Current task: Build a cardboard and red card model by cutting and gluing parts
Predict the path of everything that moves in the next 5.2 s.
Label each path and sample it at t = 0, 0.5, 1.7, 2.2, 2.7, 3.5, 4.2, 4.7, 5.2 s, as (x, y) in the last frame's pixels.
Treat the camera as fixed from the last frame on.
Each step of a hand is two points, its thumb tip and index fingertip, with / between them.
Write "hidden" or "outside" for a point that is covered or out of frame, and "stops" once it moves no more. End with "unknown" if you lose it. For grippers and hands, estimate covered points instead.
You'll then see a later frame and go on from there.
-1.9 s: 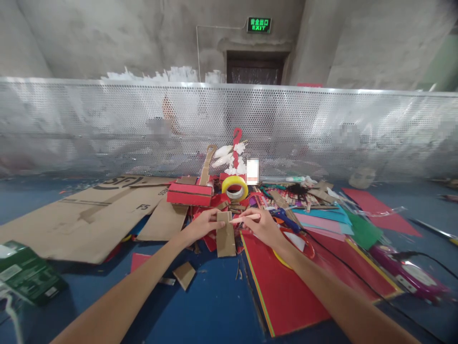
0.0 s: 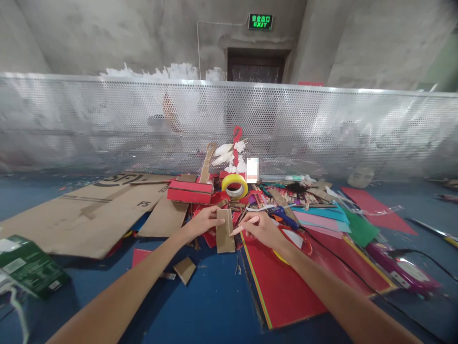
pink pen: (244, 226) (244, 226) (244, 229) (246, 229) (244, 229) (234, 242) (234, 247) stops
small brown cardboard piece: (225, 232) (225, 232) (226, 231) (225, 231) (225, 231) (212, 210) (237, 226) (226, 207) (223, 204)
left hand: (228, 222)/(225, 218) (228, 221)/(225, 217) (228, 221)/(224, 218) (228, 221)/(225, 217) (227, 222)/(225, 217) (211, 201)/(208, 199) (235, 223)/(234, 227) (225, 211)/(224, 211) (222, 208)/(219, 209)
right hand: (244, 226)/(242, 230) (244, 225)/(243, 231) (244, 228)/(242, 233) (246, 228)/(245, 233) (246, 228)/(244, 233) (230, 255)/(227, 236) (247, 208)/(244, 208) (273, 234)/(271, 227) (280, 241)/(280, 236)

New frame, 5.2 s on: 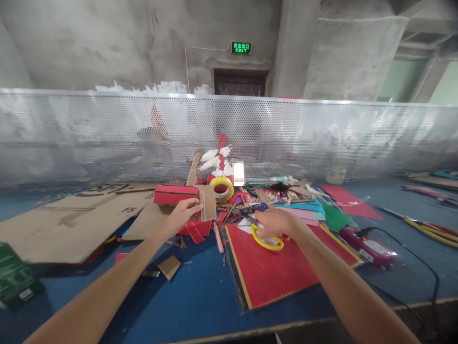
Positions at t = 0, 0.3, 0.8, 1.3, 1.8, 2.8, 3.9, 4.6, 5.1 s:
small brown cardboard piece: (208, 203) (207, 200) (199, 192) (190, 188) (198, 187) (198, 187) (197, 190) stops
scissors with yellow and red handles: (260, 232) (259, 225) (241, 209) (236, 214) (232, 217) (231, 217) (230, 221) stops
left hand: (207, 206)/(204, 208) (205, 203)/(204, 205) (198, 197)/(195, 199) (194, 194)/(189, 196) (203, 195)/(197, 197) (203, 195)/(197, 196) (190, 189)/(189, 190) (191, 189)/(189, 193) (190, 190)/(188, 194)
right hand: (263, 234)/(263, 229) (259, 228)/(258, 223) (240, 213)/(241, 213) (234, 213)/(238, 221) (228, 221)/(230, 223) (231, 221)/(231, 225) (223, 221)/(234, 229) stops

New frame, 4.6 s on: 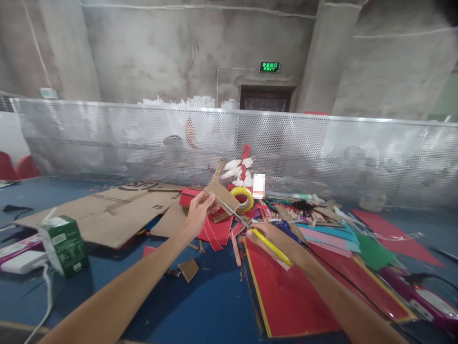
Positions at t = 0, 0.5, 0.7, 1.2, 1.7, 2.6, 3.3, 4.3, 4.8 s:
small brown cardboard piece: (223, 198) (222, 198) (223, 198) (226, 198) (225, 204) (229, 207) (229, 207) (231, 206) (234, 206)

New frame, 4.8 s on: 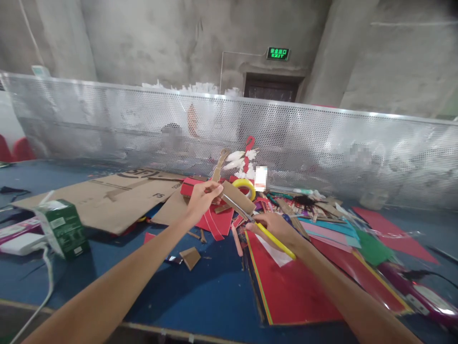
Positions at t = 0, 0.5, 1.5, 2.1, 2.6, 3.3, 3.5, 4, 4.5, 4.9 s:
small brown cardboard piece: (238, 198) (237, 199) (236, 197) (237, 197) (225, 184) (231, 177) stops
scissors with yellow and red handles: (260, 226) (260, 228) (257, 226) (260, 227) (272, 222) (265, 220) stops
left hand: (225, 188)/(222, 192) (225, 188)/(223, 192) (224, 188)/(222, 192) (224, 188)/(223, 190) (213, 181)/(211, 187) (227, 190)/(224, 187) (230, 192)/(227, 188) stops
right hand: (246, 227)/(259, 234) (246, 226)/(253, 232) (247, 224)/(251, 220) (248, 222)/(253, 224) (264, 226)/(268, 229) (255, 223)/(263, 226) (253, 223)/(258, 225) (254, 220)/(260, 225) (254, 221)/(259, 225) (252, 218)/(264, 229)

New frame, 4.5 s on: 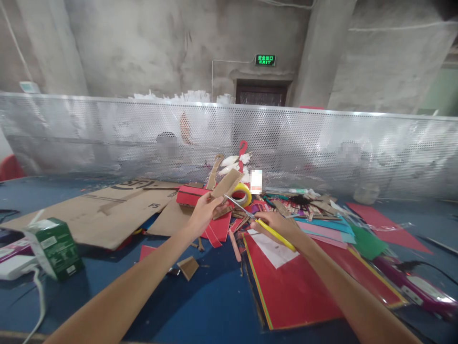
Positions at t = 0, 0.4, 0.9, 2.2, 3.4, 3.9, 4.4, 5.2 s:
small brown cardboard piece: (227, 184) (226, 184) (217, 182) (227, 225) stops
scissors with yellow and red handles: (260, 223) (260, 223) (259, 224) (266, 253) stops
narrow cardboard strip: hidden hidden hidden (239, 212) (243, 212) (242, 210) (236, 202) (243, 213)
left hand: (225, 197)/(222, 196) (225, 198)/(222, 195) (216, 197)/(212, 195) (234, 216)/(238, 208) (233, 213)/(239, 208) (233, 213)/(235, 211) (228, 205)/(227, 204) (235, 215)/(233, 213)
right hand: (250, 225)/(255, 228) (248, 222)/(260, 232) (246, 225)/(260, 233) (264, 220)/(266, 227) (253, 209)/(251, 218) (252, 216)/(251, 213) (254, 244)/(248, 242) (253, 215)/(250, 216)

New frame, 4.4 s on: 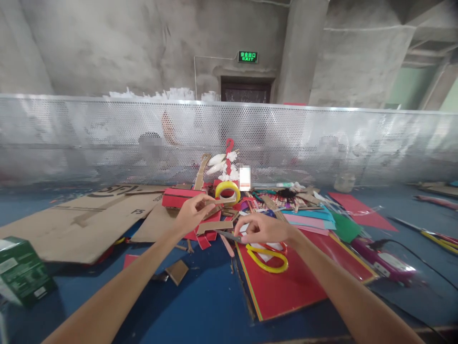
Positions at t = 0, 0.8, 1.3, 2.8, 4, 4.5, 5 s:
red box model with looped cardboard post: (185, 196) (185, 196) (185, 196) (217, 188) (224, 191) (222, 191) (224, 195)
narrow cardboard strip: (223, 202) (231, 212) (227, 219) (218, 211) hidden hidden hidden
left hand: (215, 205)/(215, 204) (223, 214)/(221, 213) (224, 222)/(223, 219) (233, 176)/(233, 173) (240, 189)/(240, 189) (239, 190)/(239, 189) (242, 194)/(242, 193)
right hand: (242, 241)/(237, 240) (241, 213)/(238, 214) (237, 221)/(237, 223) (226, 238)/(224, 237) (235, 220)/(237, 222) (221, 241)/(222, 240) (243, 232)/(249, 230)

